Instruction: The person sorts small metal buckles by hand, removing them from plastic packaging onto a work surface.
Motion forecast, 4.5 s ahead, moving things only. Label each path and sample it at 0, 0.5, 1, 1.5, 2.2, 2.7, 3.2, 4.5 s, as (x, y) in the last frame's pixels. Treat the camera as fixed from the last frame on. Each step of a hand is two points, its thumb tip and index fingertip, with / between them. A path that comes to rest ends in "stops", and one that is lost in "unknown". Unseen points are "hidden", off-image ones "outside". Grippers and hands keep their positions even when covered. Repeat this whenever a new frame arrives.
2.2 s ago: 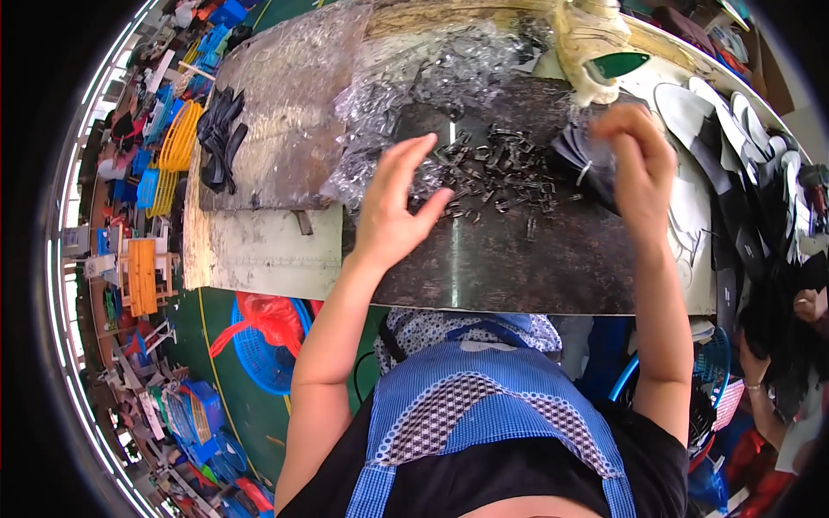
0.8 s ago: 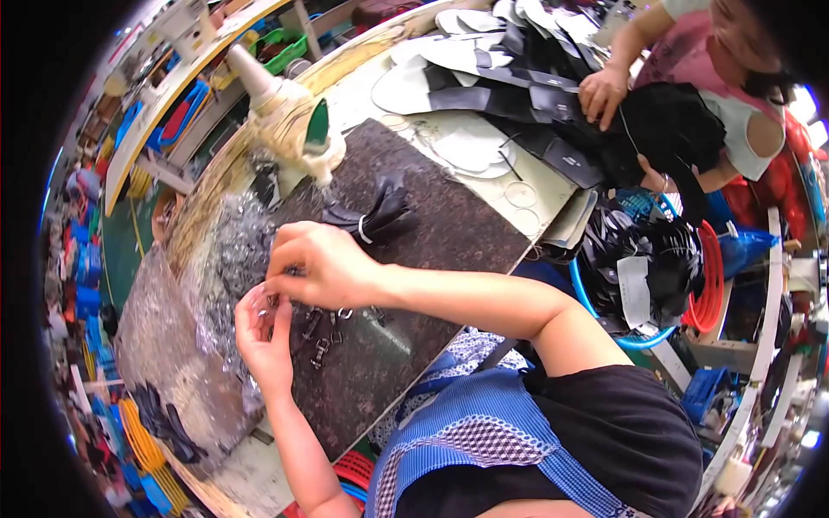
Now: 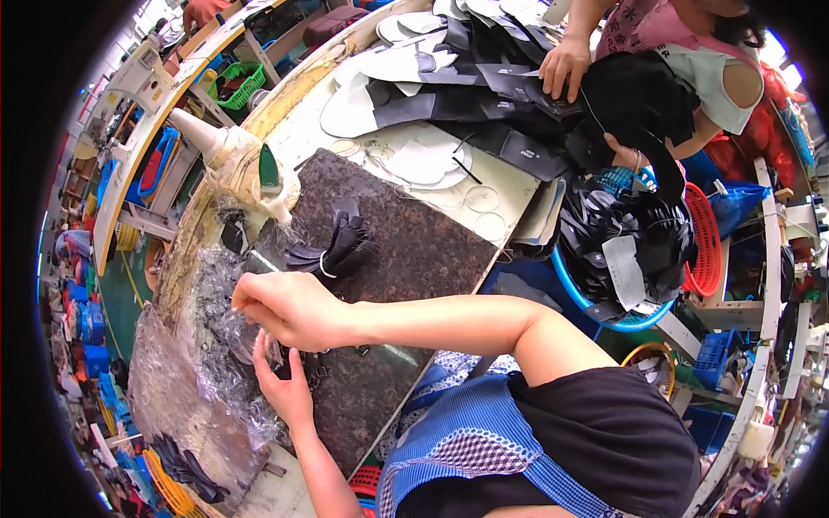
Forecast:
small clear plastic bag: hidden hidden hidden hidden hidden (208, 353) (247, 339) (258, 300)
left hand: (293, 349)/(265, 333) (214, 418)/(194, 410) (213, 381)/(214, 374) (232, 373)/(235, 360) (227, 368)/(205, 364) (200, 359)/(206, 351) (232, 347)/(242, 339) (203, 351)/(209, 348)
right hand: (252, 316)/(252, 309) (494, 322)/(513, 320) (497, 362)/(487, 347) (270, 301)/(274, 307) (258, 304)/(260, 295) (258, 296)/(260, 288) (245, 319)/(255, 311) (251, 279)/(254, 267)

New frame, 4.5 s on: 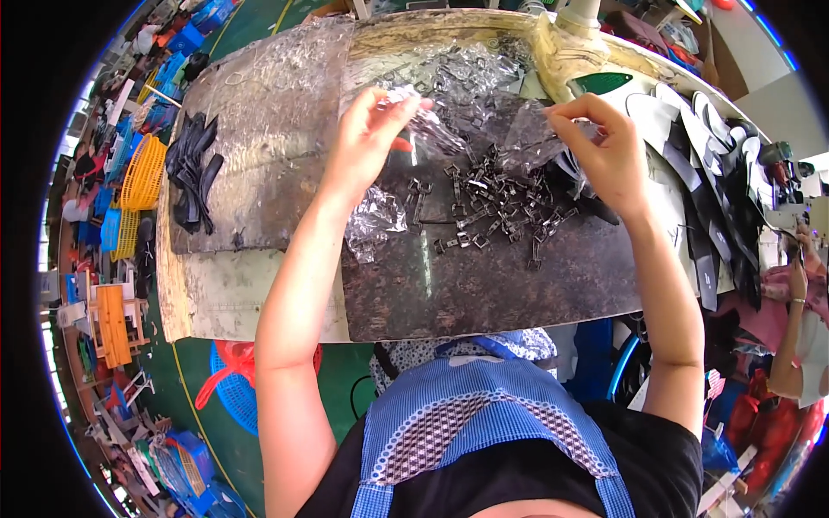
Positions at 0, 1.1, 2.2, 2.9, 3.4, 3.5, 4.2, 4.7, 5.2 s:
small clear plastic bag: (531, 140) (530, 136) (571, 170) (562, 236) (592, 218) (595, 227) (587, 210) (594, 224) (618, 243)
small clear plastic bag: hidden hidden hidden (494, 161) (534, 171) (534, 162) (522, 149) (535, 158) (590, 213)
left hand: (410, 99)/(412, 104) (450, 127)/(457, 129) (393, 138)/(376, 111) (466, 152)/(477, 127) (482, 153)/(476, 139) (508, 173)/(507, 149) (498, 141)/(502, 129) (511, 157)/(504, 129) (479, 150)/(471, 139)
right hand: (557, 125)/(560, 121) (560, 135)/(558, 125) (594, 155)/(602, 164) (531, 167)/(525, 169) (566, 155)/(558, 155) (569, 150)/(555, 153) (549, 136)/(544, 130) (569, 139)/(561, 140) (610, 164)/(612, 175)

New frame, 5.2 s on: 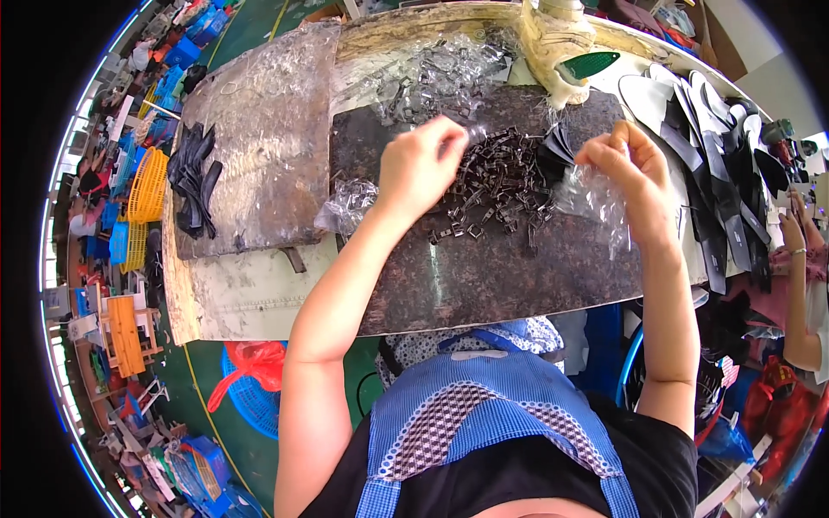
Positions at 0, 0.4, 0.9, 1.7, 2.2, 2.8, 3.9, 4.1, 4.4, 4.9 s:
crumpled clear plastic packaging: (347, 207) (347, 207) (347, 207) (428, 170) (471, 181) (476, 143) (493, 156) (492, 148) (520, 153) (557, 153)
small clear plastic bag: (583, 194) (552, 189) (576, 165) hidden hidden hidden hidden hidden hidden hidden
left hand: (470, 140)/(462, 129) (461, 115)/(477, 120) (407, 129)/(412, 117) (400, 149)/(416, 136) (449, 158)/(471, 141) (467, 141)/(474, 131) (475, 151)/(473, 128) (482, 155)/(482, 112) (448, 153)/(455, 124) (452, 90)/(448, 76)
right hand: (600, 142)/(603, 154) (530, 128)/(523, 125) (587, 121)/(576, 117) (580, 353)/(570, 346) (525, 133)/(524, 132) (540, 126)/(537, 120) (528, 162)/(519, 175) (544, 137)/(538, 124) (540, 126)/(533, 123) (566, 115)/(555, 115)

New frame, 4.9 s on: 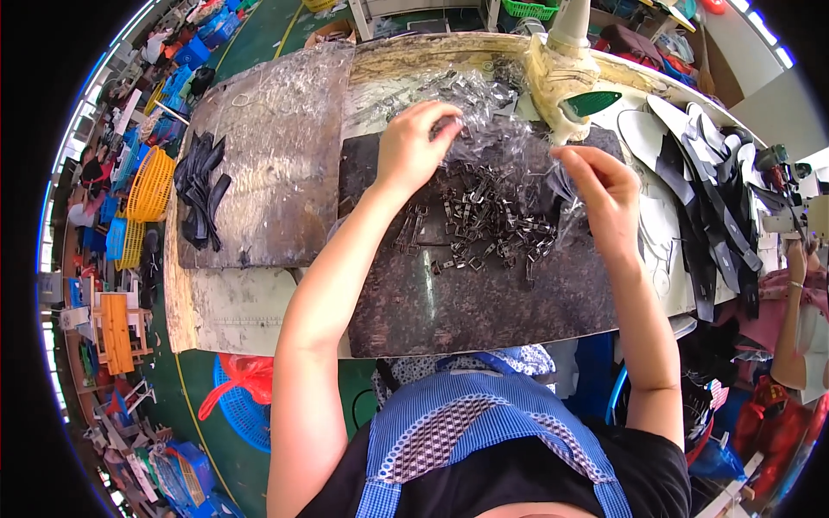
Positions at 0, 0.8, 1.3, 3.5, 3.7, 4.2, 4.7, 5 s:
bunch of clear plastic bags: (486, 129) (463, 149) (494, 167) (536, 220) (548, 226) (527, 209) (542, 194) (521, 233)
left hand: (458, 124)/(454, 109) (474, 176)/(480, 172) (446, 141)/(436, 117) (470, 156)/(475, 160) (461, 160)/(469, 168) (467, 203)/(474, 208) (414, 152)/(415, 151) (443, 150)/(447, 154)
right hand: (566, 156)/(556, 155) (506, 182)/(510, 153) (541, 173)/(528, 165) (511, 165)/(510, 167) (525, 163)/(530, 169) (540, 186)/(548, 197) (578, 164)/(587, 178) (503, 174)/(507, 181)

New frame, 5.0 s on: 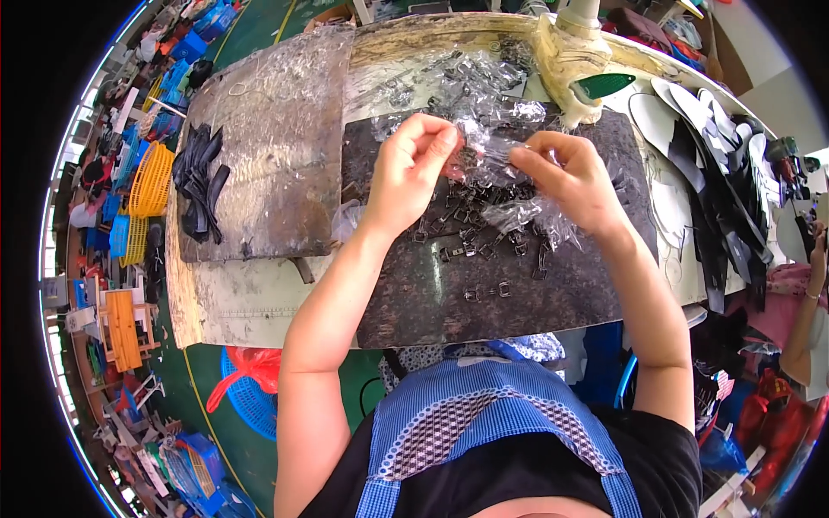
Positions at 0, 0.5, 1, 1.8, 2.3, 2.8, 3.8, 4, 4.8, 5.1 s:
bunch of clear plastic bags: (534, 218) (539, 205) (543, 221) (566, 191) (567, 180) (564, 210) (562, 172) (590, 208) (542, 193) (587, 200)
left hand: (452, 132)/(456, 135) (501, 153)/(494, 132) (475, 164)/(478, 148) (460, 116)/(473, 109) (471, 122)/(454, 95) (456, 105)/(477, 102) (413, 137)/(403, 116) (415, 118)/(413, 120) (461, 174)/(464, 140) (463, 137)/(466, 136)
right hand: (515, 156)/(519, 164) (531, 142)/(525, 138) (542, 164)/(533, 154) (557, 124)/(555, 116) (585, 121)/(571, 132) (540, 143)/(531, 131) (580, 129)/(570, 133) (594, 150)/(589, 148) (509, 138)/(506, 127) (544, 150)/(538, 117)

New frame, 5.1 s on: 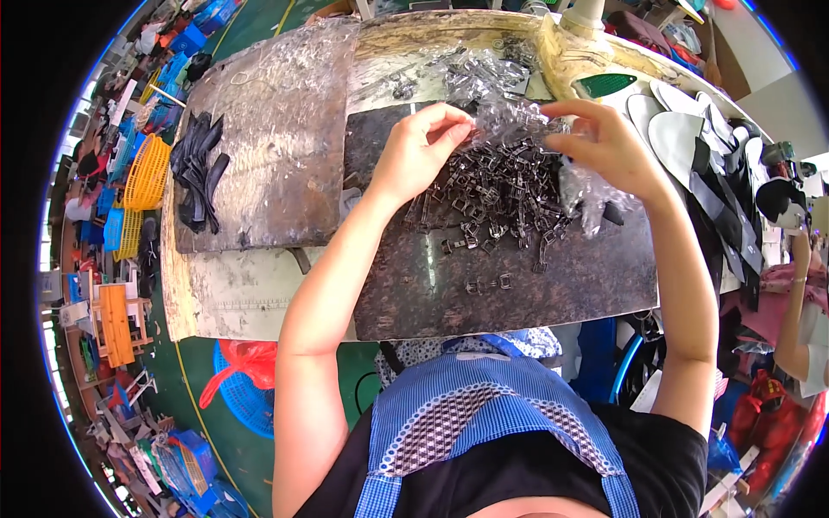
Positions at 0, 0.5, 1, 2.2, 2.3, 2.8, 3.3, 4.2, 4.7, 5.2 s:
bunch of clear plastic bags: (591, 194) (565, 193) (614, 183) hidden hidden hidden hidden hidden hidden hidden
small clear plastic bag: hidden hidden hidden (490, 77) (490, 77) (472, 67) (429, 131) (436, 116) (435, 135) (434, 163)
small clear plastic bag: hidden hidden hidden hidden hidden hidden (473, 66) (540, 144) (514, 136) (515, 130)
left hand: (470, 129)/(472, 129) (482, 122)/(489, 121) (474, 130)/(478, 113) (479, 153)/(490, 179) (474, 128)/(472, 137) (462, 77)/(473, 63) (419, 122)/(433, 100) (439, 144)/(426, 93) (427, 162)/(423, 110) (432, 179)/(431, 128)
right hand: (550, 144)/(544, 112) (535, 145)/(546, 148) (616, 145)/(619, 149) (527, 186)/(523, 164) (536, 160)/(532, 143) (602, 118)/(589, 116) (506, 89)/(510, 93) (556, 116)/(547, 117) (532, 118)/(528, 110) (530, 127)/(528, 104)

